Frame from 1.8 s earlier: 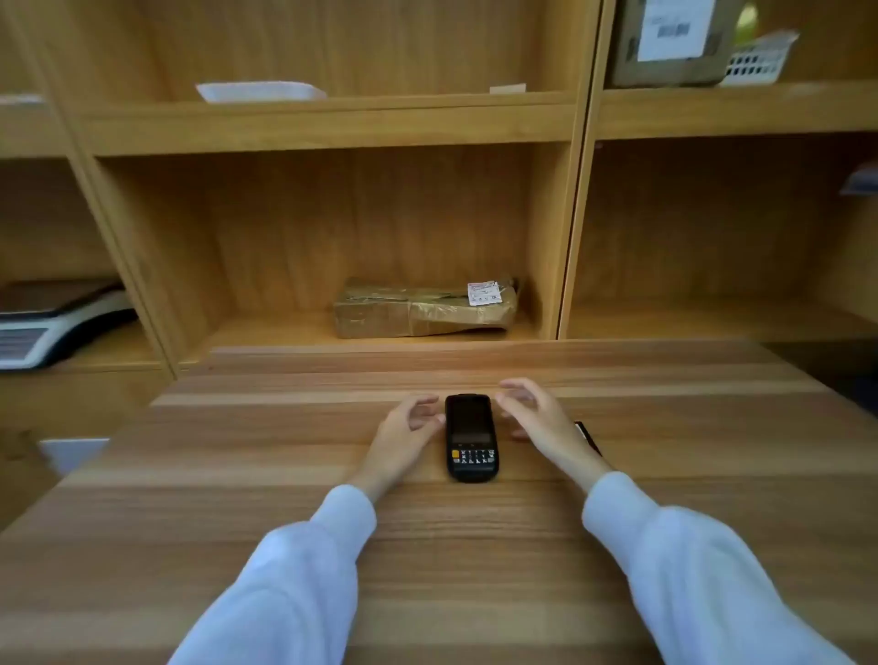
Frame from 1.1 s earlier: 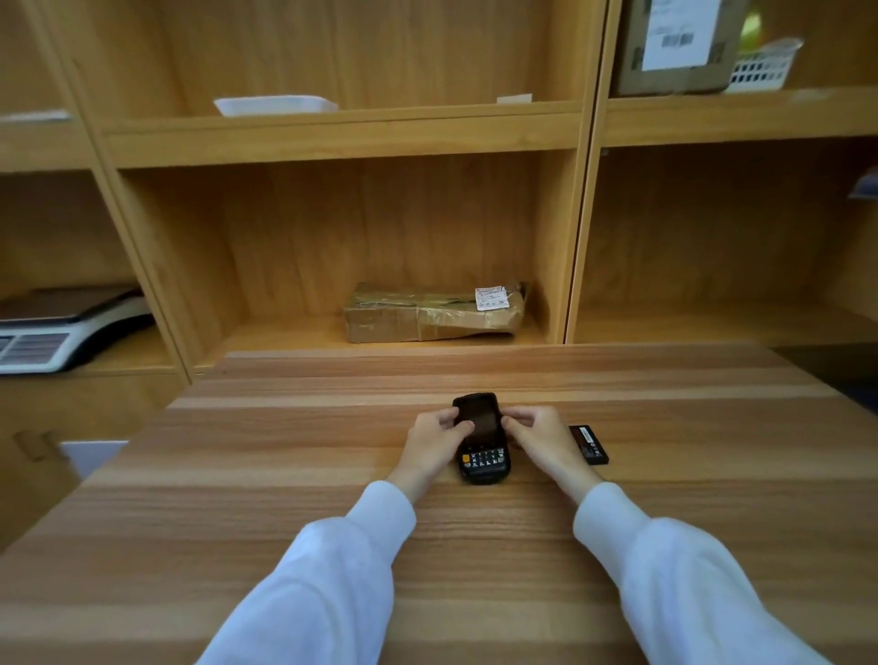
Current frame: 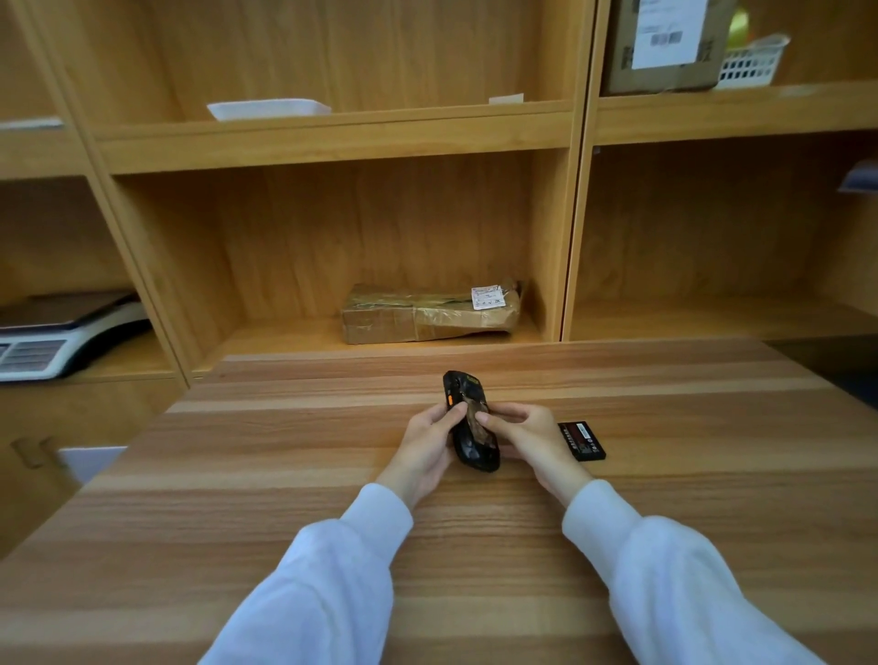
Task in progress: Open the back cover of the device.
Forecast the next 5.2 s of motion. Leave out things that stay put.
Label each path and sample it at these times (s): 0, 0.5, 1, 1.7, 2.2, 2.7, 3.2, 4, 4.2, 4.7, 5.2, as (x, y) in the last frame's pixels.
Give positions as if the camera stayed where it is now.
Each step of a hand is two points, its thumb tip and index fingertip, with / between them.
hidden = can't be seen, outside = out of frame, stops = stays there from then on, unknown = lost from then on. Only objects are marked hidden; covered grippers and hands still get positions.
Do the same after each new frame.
black handheld scanner device: (471, 421) (478, 435) (480, 440) stops
brown patterned back cover: (477, 422) (479, 435) (481, 442) stops
left hand: (463, 409)/(474, 408) (468, 421)/(455, 420) (469, 425)/(458, 427) (476, 418)/(465, 406) (479, 425)/(467, 403) (478, 426)/(466, 405) (479, 426)/(466, 405) (461, 408)/(469, 417) (455, 418)/(458, 416) stops
right hand: (478, 417)/(484, 407) (476, 428)/(491, 414) (475, 432)/(498, 421) (490, 417)/(495, 418) (491, 415)/(489, 418) (496, 414)/(492, 414) (508, 422)/(488, 418) (481, 422)/(479, 402) stops

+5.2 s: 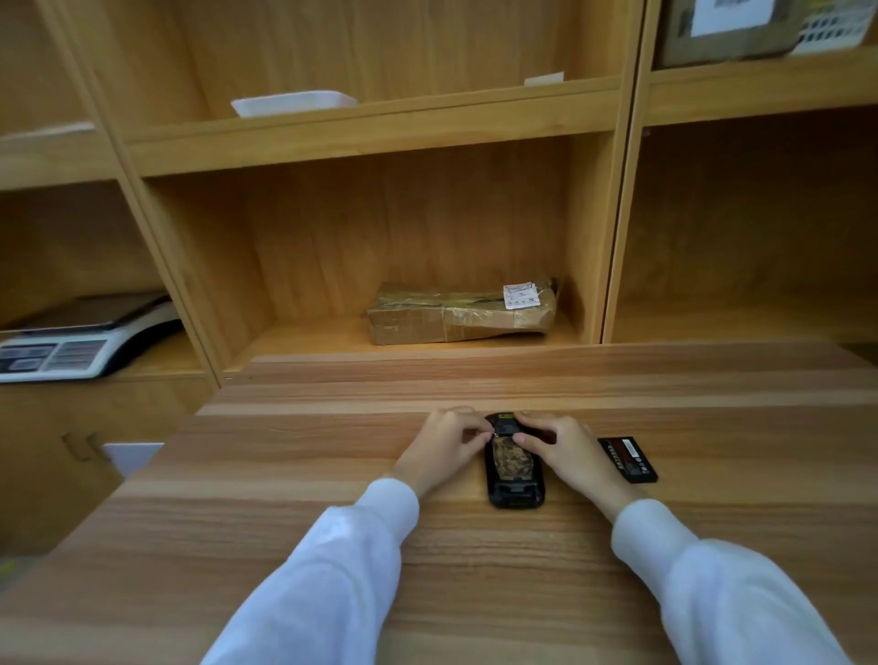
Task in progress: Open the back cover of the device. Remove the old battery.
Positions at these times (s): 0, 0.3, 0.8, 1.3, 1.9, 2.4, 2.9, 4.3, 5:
brown patterned back cover: (513, 459) (513, 459) (513, 459) (513, 459) (509, 459) (510, 458) (518, 450) (346, 484) (355, 502)
left hand: (489, 432)/(494, 426) (462, 445)/(492, 426) (442, 463)/(495, 425) (457, 455)/(491, 426) (464, 455)/(493, 426) (463, 455)/(489, 425) (465, 446)/(492, 419) (375, 495)/(379, 436) (427, 454)/(425, 419)
right hand: (516, 436)/(516, 414) (515, 435)/(515, 412) (516, 436)/(514, 414) (513, 438)/(505, 428) (502, 426)/(500, 423) (501, 417)/(496, 426) (511, 409)/(514, 389) (519, 432)/(518, 428) (514, 471)/(512, 444)

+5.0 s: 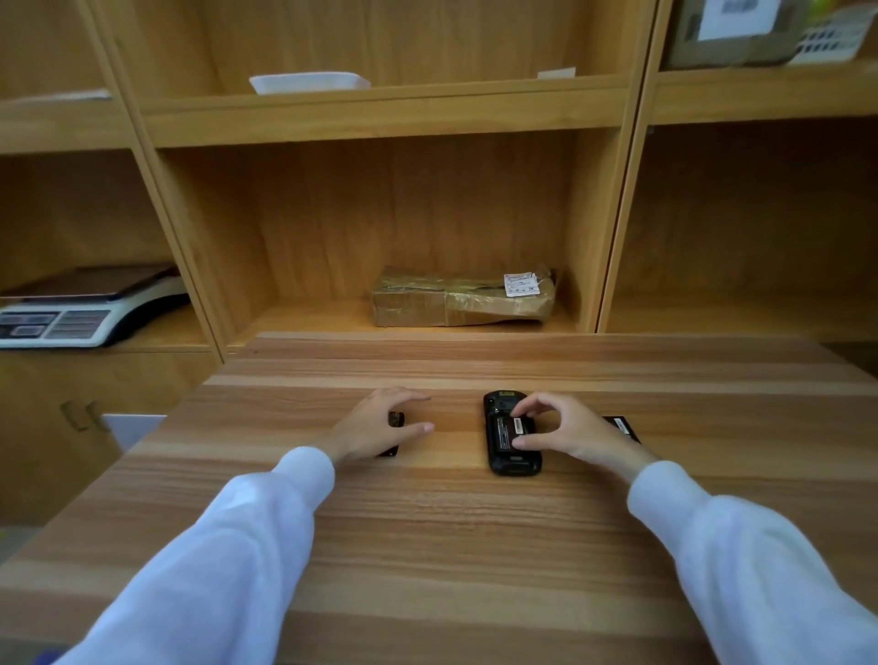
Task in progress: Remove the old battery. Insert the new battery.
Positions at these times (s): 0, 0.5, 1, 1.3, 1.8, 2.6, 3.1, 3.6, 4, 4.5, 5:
black labelled battery: (512, 433) (513, 433) (513, 430) (513, 429) (514, 428) (449, 431) stops
black labelled battery: (621, 428) (621, 428) (621, 428) (621, 428) (621, 428) (621, 428) (621, 428) (622, 441) (600, 423) (522, 435) (518, 432)
left hand: (432, 424)/(431, 393) (501, 437)/(506, 407) (518, 446)/(512, 406) (517, 449)/(517, 401) (515, 450)/(510, 391) (448, 452)/(450, 403) (464, 432)/(460, 392) (464, 418)/(464, 403) (460, 419)/(467, 404) (479, 422)/(492, 405) (489, 425)/(497, 411)
right hand: (514, 441)/(512, 417) (517, 448)/(516, 418) (518, 449)/(517, 413) (520, 444)/(516, 413) (532, 427)/(529, 393) (545, 424)/(534, 403) (578, 431)/(573, 397) (626, 460)/(618, 426) (601, 437)/(595, 411) (525, 448)/(520, 426) (519, 446)/(514, 425)

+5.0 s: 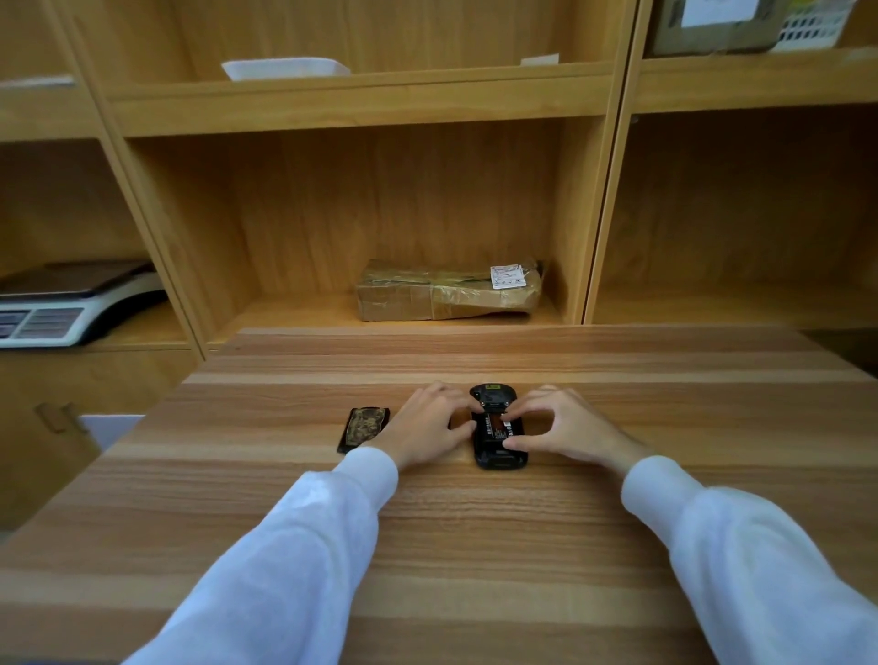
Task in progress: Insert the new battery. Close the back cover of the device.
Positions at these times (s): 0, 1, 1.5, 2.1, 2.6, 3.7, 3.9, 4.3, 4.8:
brown patterned back cover: (364, 428) (364, 428) (364, 428) (373, 435) (365, 427) (504, 413) (508, 412) (508, 415) (504, 419)
left hand: (474, 419)/(483, 404) (490, 436)/(482, 405) (489, 434)/(483, 400) (404, 453)/(394, 396) (393, 446)/(383, 393) (517, 433)/(502, 381) (502, 432)/(487, 374) (498, 441)/(486, 375) (499, 440)/(485, 379)
right hand: (504, 440)/(499, 418) (511, 434)/(503, 417) (509, 435)/(502, 416) (519, 430)/(511, 409) (520, 427)/(511, 407) (504, 418)/(506, 384) (508, 415)/(509, 381) (508, 428)/(512, 381) (512, 400)/(508, 381)

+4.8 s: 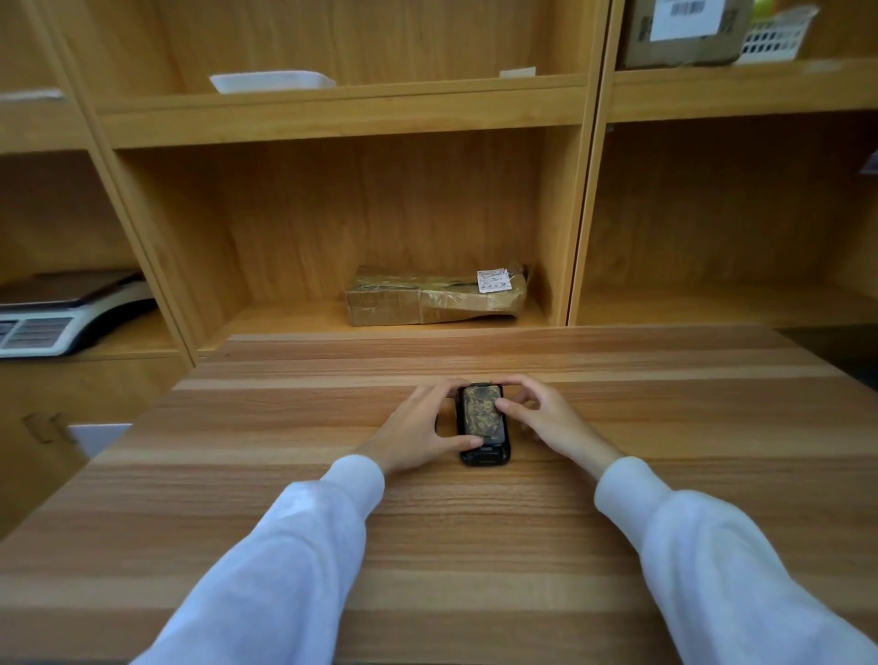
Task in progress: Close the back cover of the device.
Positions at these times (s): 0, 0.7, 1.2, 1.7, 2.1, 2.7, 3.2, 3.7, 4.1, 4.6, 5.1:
left hand: (482, 438)/(469, 380) (482, 436)/(467, 398) (478, 415)/(477, 399) (477, 413)/(476, 401) (477, 415)/(476, 400) (472, 404)/(468, 396) (473, 404)/(466, 399) (473, 403)/(463, 400) (473, 403)/(461, 399) (473, 406)/(465, 400) (475, 411)/(468, 398)
right hand: (494, 400)/(491, 381) (489, 412)/(487, 398) (488, 410)/(489, 397) (485, 396)/(491, 398) (487, 398)/(495, 401) (484, 402)/(496, 404) (484, 401)/(495, 401) (482, 400)/(493, 401) (484, 401)/(494, 402) (490, 400)/(494, 403) (499, 407)/(503, 414)

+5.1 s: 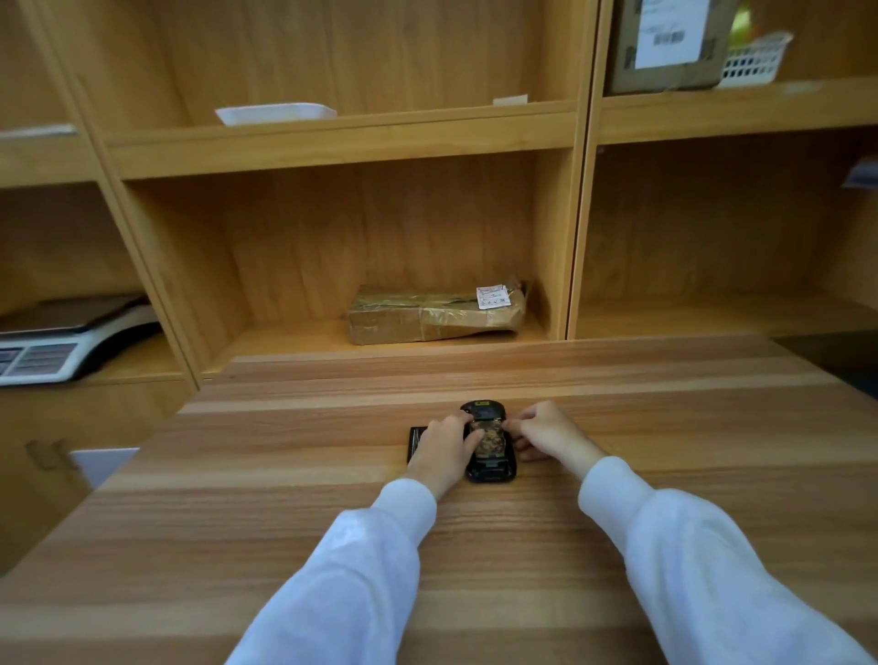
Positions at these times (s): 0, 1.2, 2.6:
left hand: (480, 427)/(472, 414) (505, 418)/(499, 412) (467, 434)/(463, 416)
right hand: (503, 422)/(507, 429) (504, 417)/(493, 406) (496, 421)/(496, 420)

